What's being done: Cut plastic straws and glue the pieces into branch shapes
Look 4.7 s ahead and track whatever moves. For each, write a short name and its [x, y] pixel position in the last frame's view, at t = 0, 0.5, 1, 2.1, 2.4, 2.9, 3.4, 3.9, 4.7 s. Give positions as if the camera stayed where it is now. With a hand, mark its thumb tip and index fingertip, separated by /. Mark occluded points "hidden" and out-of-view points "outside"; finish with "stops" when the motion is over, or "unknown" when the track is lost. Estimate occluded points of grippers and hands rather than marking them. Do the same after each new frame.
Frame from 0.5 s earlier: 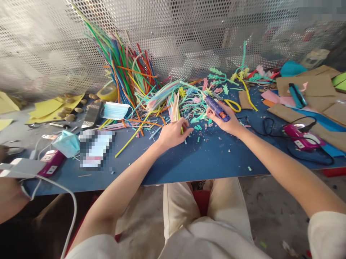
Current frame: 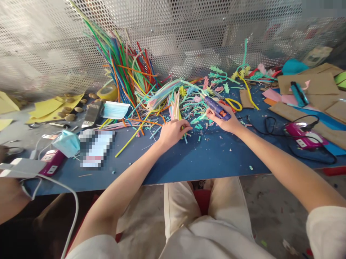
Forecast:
dark blue glue gun: [217, 109] [216, 109] [218, 105] [218, 108] [220, 106] [234, 102] [226, 109] [226, 110] [237, 95]
mint green branch: [197, 121] [197, 121] [197, 119] [197, 120] [197, 119] [193, 114] [195, 118] [195, 118] [192, 113]
left hand: [191, 128]/[187, 128] [190, 126]/[189, 122] [188, 123]/[188, 123] [189, 123]/[188, 122] [188, 121]/[187, 121] [183, 117]/[183, 118] [185, 118]/[185, 119] [185, 119]/[185, 120] [180, 114]/[180, 116]
right hand: [207, 115]/[210, 116] [206, 116]/[213, 118] [207, 113]/[213, 115] [207, 117]/[210, 116] [212, 116]/[216, 115] [237, 102]/[231, 116] [226, 113]/[227, 122] [225, 113]/[228, 122] [230, 100]/[237, 103]

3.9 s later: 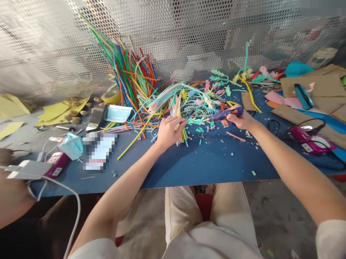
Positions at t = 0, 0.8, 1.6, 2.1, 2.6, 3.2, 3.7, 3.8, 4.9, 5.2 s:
dark blue glue gun: [227, 114] [238, 98] [247, 109] stops
mint green branch: [196, 122] [193, 116] [191, 116] [191, 116] [192, 116] [194, 117] [197, 121] stops
left hand: [186, 122]/[186, 123] [181, 118]/[181, 120] [179, 118]/[181, 119] [180, 118]/[181, 120] [181, 118]/[181, 121] [183, 120]/[183, 122] [187, 122]/[187, 124] stops
right hand: [226, 117]/[230, 126] [231, 104]/[239, 106] [198, 133]/[198, 130] [202, 127]/[200, 129] [209, 120]/[206, 121] [211, 119]/[208, 118] [208, 122]/[207, 122] [208, 122]/[206, 122] [209, 121]/[208, 123] [215, 114]/[214, 116]

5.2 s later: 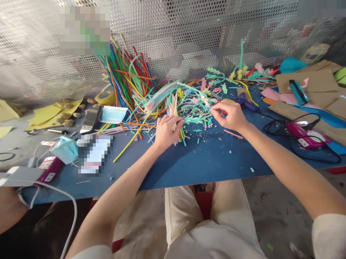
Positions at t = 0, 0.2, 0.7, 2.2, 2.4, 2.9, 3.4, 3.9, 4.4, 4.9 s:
scissors with red and yellow handles: [227, 102] [227, 102] [222, 106] [210, 113] [210, 114] [210, 114] [217, 113] [213, 113] [206, 118] [206, 119]
mint green branch: [194, 120] [193, 119] [192, 117] [185, 111] [186, 112] [187, 113] [187, 111] [186, 109] [184, 104] [188, 106]
left hand: [183, 121]/[184, 122] [182, 120]/[183, 121] [181, 119]/[182, 120] [175, 115]/[176, 119] [176, 116]/[177, 119] [176, 116]/[177, 119] [176, 116]/[177, 119] [174, 115]/[176, 116] [175, 116]/[176, 116] [178, 118]/[178, 117]
right hand: [212, 112]/[211, 114] [221, 102]/[220, 93] [228, 108]/[230, 102] [206, 125]/[219, 114] [205, 126]/[219, 115] [205, 126]/[219, 117] [207, 119]/[226, 116] [206, 123]/[221, 113] [203, 127]/[215, 118] [201, 127]/[214, 121]

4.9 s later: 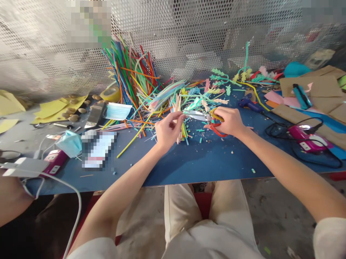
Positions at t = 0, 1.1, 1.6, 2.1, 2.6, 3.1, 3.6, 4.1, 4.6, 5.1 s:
dark blue glue gun: [250, 104] [250, 104] [250, 104] [250, 104] [250, 104] [260, 84] [260, 90] [243, 97] [230, 111] [233, 108]
scissors with red and yellow handles: [209, 119] [209, 119] [211, 119] [238, 92] [242, 117] stops
mint green branch: [192, 106] [193, 105] [194, 104] [193, 108] [198, 114] stops
long yellow pipe cleaner: [255, 91] [255, 91] [255, 91] [255, 91] [255, 91] [277, 62] [268, 81] [259, 100] stops
small brown cardboard piece: [249, 94] [249, 94] [249, 94] [249, 94] [249, 94] [271, 71] [232, 99] stops
left hand: [183, 116]/[182, 116] [182, 117]/[182, 116] [183, 117]/[182, 116] [181, 116]/[183, 116] [186, 120]/[187, 118] [186, 121]/[187, 120] [186, 121]/[187, 122] [184, 119]/[185, 118] [183, 120]/[185, 121] [185, 120]/[186, 125]
right hand: [204, 126]/[218, 121] [204, 126]/[217, 120] [207, 124]/[219, 122] [229, 99]/[241, 103] [242, 105]/[249, 105] [259, 98]/[264, 85] [249, 94]/[261, 91] [233, 106]/[240, 103] [222, 120]/[232, 117] [223, 119]/[233, 116]

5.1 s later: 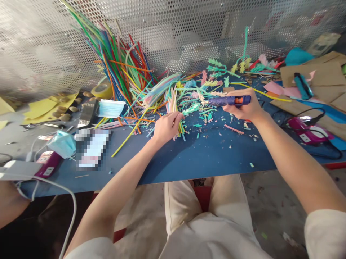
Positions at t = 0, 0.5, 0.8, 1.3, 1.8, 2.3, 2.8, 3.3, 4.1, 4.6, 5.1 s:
dark blue glue gun: [230, 101] [230, 101] [229, 102] [227, 104] [228, 104] [232, 89] [247, 102] stops
left hand: [180, 115]/[182, 121] [181, 116]/[181, 120] [179, 115]/[180, 122] [180, 116]/[181, 122] [181, 116]/[181, 123] [179, 114]/[179, 120] [175, 112]/[177, 114] [180, 116]/[179, 117] [181, 115]/[179, 123] stops
right hand: [220, 113]/[231, 109] [222, 114]/[232, 111] [220, 114]/[231, 109] [217, 116]/[232, 112] [217, 115]/[233, 112] [223, 96]/[232, 97] [209, 111]/[209, 115] [198, 126]/[200, 127] [212, 103]/[205, 106] [210, 108]/[213, 107] [206, 113]/[207, 112]

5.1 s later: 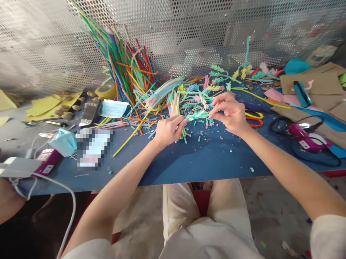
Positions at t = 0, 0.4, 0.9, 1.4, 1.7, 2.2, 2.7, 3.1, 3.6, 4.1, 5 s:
scissors with red and yellow handles: [251, 118] [251, 118] [251, 118] [251, 118] [251, 118] [251, 118] [251, 118] [243, 121] [241, 119] hidden [217, 114]
mint green branch: [198, 116] [198, 116] [198, 116] [194, 112] [192, 110] [193, 110] [192, 111] [192, 111] [191, 110] [188, 106] [192, 108]
small brown cardboard piece: [232, 101] [232, 101] [232, 101] [234, 100] [235, 99] [239, 96] [241, 86] stops
left hand: [186, 120]/[184, 126] [186, 122]/[184, 126] [187, 121]/[184, 125] [183, 116]/[184, 114] [182, 116]/[183, 114] [182, 117]/[183, 113] [182, 116]/[182, 115] [181, 116]/[182, 114] [181, 114]/[182, 115] [177, 113]/[178, 116] [181, 115]/[182, 117]
right hand: [209, 117]/[210, 115] [207, 115]/[208, 114] [210, 113]/[209, 113] [221, 104]/[218, 104] [232, 108]/[229, 102] [247, 101]/[244, 95] [249, 107]/[247, 107] [246, 119]/[246, 114] [247, 119]/[253, 117] [215, 119]/[224, 112] [211, 126]/[223, 119]

